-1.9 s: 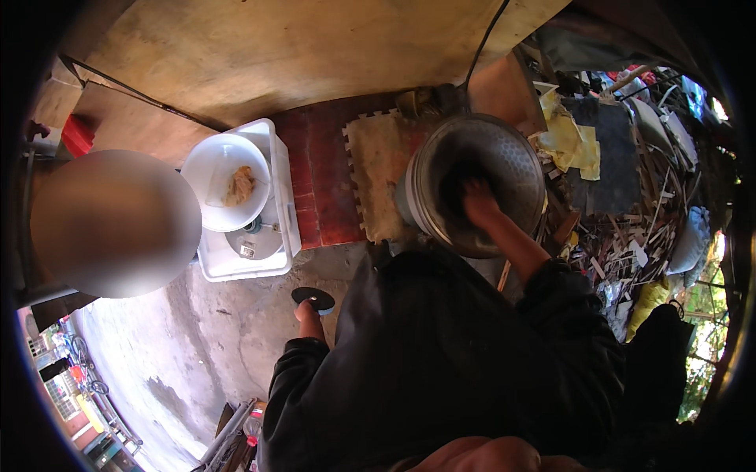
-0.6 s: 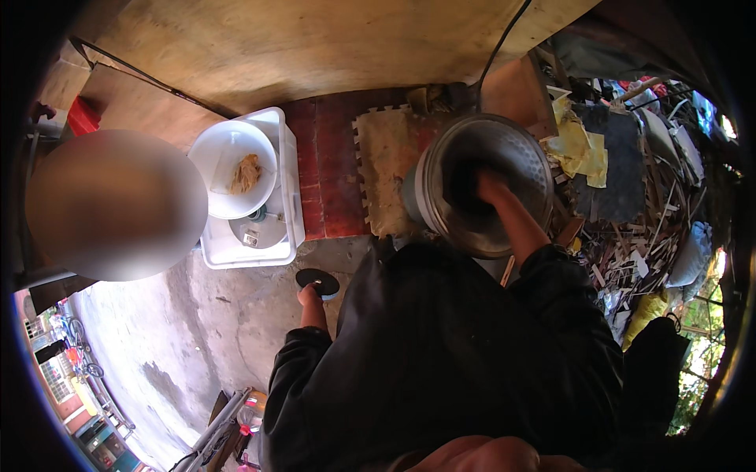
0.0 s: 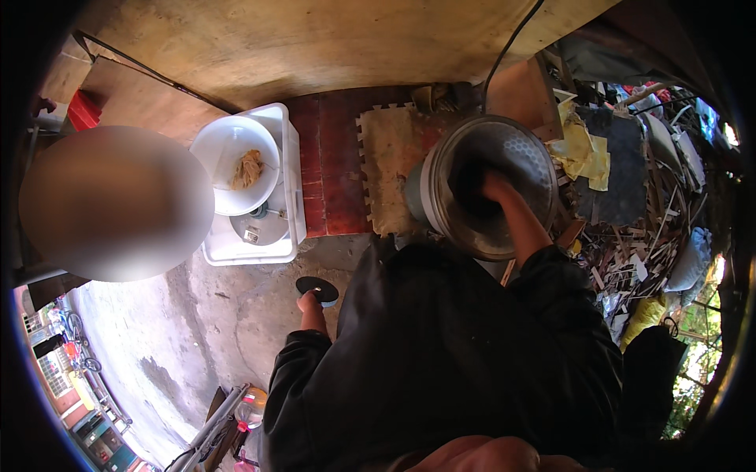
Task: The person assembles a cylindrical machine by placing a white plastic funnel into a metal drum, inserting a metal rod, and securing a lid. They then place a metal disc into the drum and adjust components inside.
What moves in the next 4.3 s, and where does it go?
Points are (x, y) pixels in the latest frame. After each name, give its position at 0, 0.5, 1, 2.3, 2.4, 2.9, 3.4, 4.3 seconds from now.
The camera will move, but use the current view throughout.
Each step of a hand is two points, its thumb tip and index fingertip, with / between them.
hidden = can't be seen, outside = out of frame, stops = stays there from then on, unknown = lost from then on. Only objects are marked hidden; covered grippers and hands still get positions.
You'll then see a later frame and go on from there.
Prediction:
small black disc: (317, 289) (317, 281) (310, 268) (467, 196) (471, 198) (474, 198) hidden hidden
left hand: (314, 288)/(305, 292) (314, 280)/(303, 282) (304, 271)/(303, 268) (462, 166)/(454, 173) (470, 169)/(464, 176) (473, 176)/(460, 175) (480, 177)/(478, 167) (453, 192)/(452, 176)
right hand: (475, 184)/(475, 177) (477, 186)/(483, 179) (468, 188)/(478, 174) (492, 186)/(501, 173) (489, 185)/(499, 174) (491, 189)/(497, 181) (476, 191)/(475, 176) (559, 104)/(555, 109)

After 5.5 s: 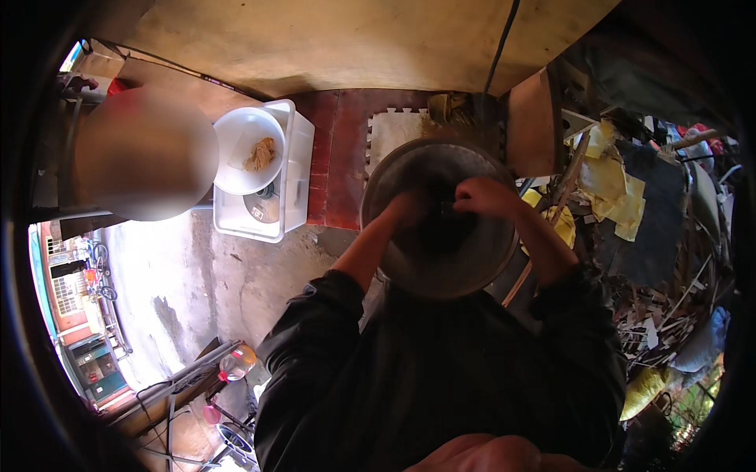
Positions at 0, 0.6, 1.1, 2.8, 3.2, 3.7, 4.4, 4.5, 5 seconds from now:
left hand: (426, 215)/(432, 208) (449, 209)/(441, 200) (445, 217)/(431, 199) (445, 229)/(444, 226) (438, 230)/(439, 223) (432, 219)/(433, 212) (428, 233)/(422, 240) (427, 235)/(422, 239) (437, 229)/(426, 231)
right hand: (458, 207)/(463, 202) (453, 202)/(458, 200) (597, 133)/(596, 133) (450, 204)/(448, 202) (442, 200)/(441, 200) (446, 189)/(446, 184) (572, 97)/(570, 93) (569, 97)/(568, 92) (574, 91)/(577, 87)

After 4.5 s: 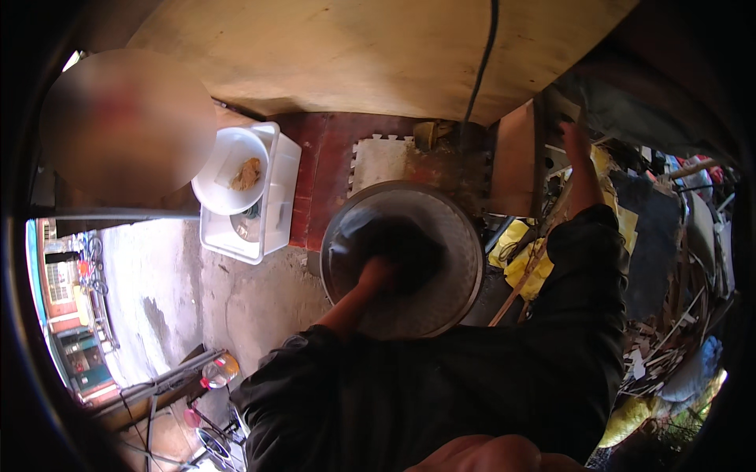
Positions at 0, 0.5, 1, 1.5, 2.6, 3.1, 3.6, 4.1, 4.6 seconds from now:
left hand: (397, 270)/(394, 273) (408, 265)/(398, 266) (408, 251)/(405, 250) (419, 231)/(421, 230) (426, 234)/(427, 234) (430, 232)/(430, 233) (430, 237)/(432, 236) (387, 234)/(381, 223) (364, 225)/(350, 207)
right hand: (561, 129)/(561, 124) (567, 123)/(571, 118) (419, 261)/(414, 252) (425, 252)/(423, 248) (439, 256)/(439, 248) (435, 256)/(436, 250) (432, 248)/(437, 249) (420, 253)/(430, 249) (424, 248)/(435, 249)

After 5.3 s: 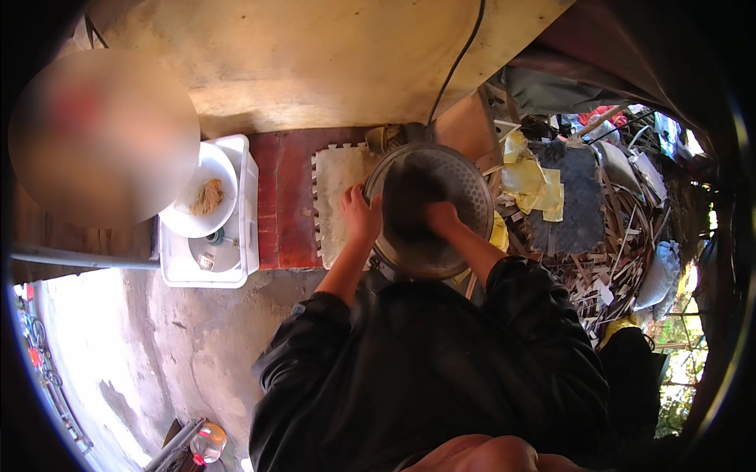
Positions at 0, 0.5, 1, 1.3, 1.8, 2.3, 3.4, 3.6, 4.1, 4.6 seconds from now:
left hand: (378, 197)/(359, 184) (362, 206)/(344, 194) (350, 214)/(331, 201) (348, 215)/(329, 203) (367, 199)/(352, 186) (375, 201)/(357, 187) (379, 210)/(353, 192) (394, 248)/(373, 222) (387, 164)/(376, 143) (372, 191)/(356, 168)
right hand: (428, 216)/(429, 216) (490, 123)/(493, 126) (489, 111)/(491, 98) (505, 108)/(502, 97) (444, 205)/(440, 195) (428, 218)/(423, 209) (424, 218)/(419, 204) (418, 218)/(419, 201) (415, 219)/(415, 201) (412, 222)/(415, 203)

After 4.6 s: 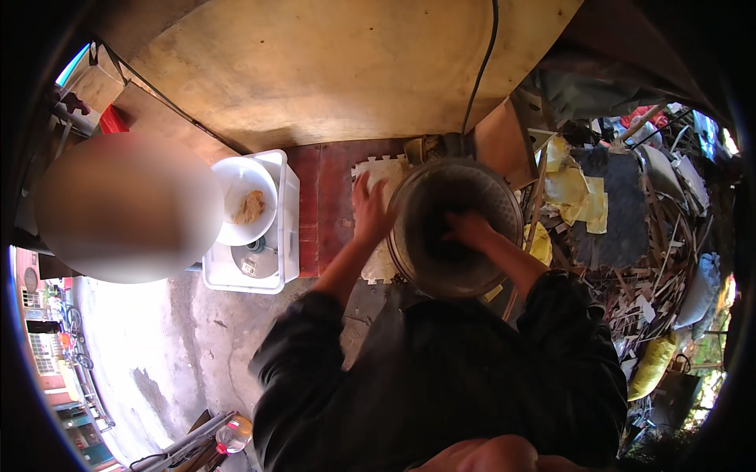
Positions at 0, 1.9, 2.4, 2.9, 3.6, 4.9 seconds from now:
right hand: (444, 238)/(448, 219) (444, 234)/(457, 226) (458, 247)/(445, 230) (449, 245)/(448, 231) (440, 243)/(449, 227) (441, 240)/(454, 224)

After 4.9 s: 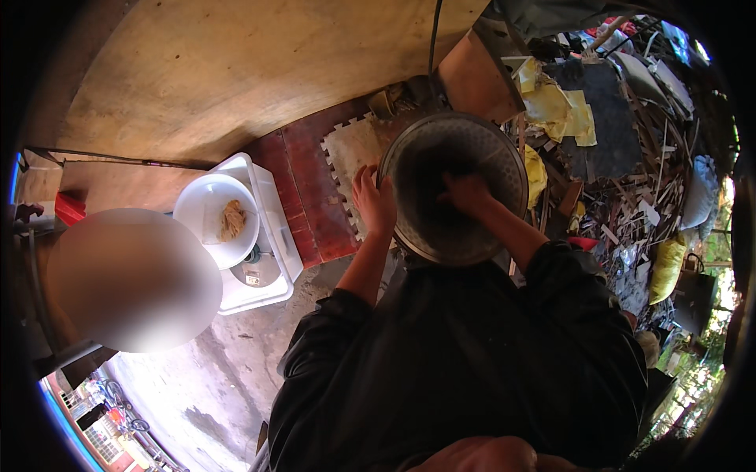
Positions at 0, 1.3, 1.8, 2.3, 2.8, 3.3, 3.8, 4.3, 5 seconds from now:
white plastic bowl holding a brown rag: (216, 221) (216, 221) (216, 221) (216, 221) (177, 260) (200, 354) (184, 309) (194, 279) (214, 280)
round metal lid with white guard and center hub: (254, 263) (254, 263) (254, 263) (254, 263) (254, 263) (260, 249) (227, 248) (253, 262) (437, 209)
left hand: (387, 179)/(372, 167) (375, 190)/(359, 178) (383, 200)/(369, 191) (240, 256)/(239, 279) (216, 306)/(214, 296) (252, 386)/(248, 378) (226, 347)/(227, 338) (205, 266)/(202, 253) (453, 173)/(451, 177)
right hand: (439, 198)/(447, 178) (501, 64)/(498, 59) (480, 41)/(484, 32) (473, 155)/(467, 145) (275, 259)/(280, 259) (264, 247)/(276, 245) (243, 232)/(257, 215) (295, 236)/(319, 211) (478, 162)/(474, 145)

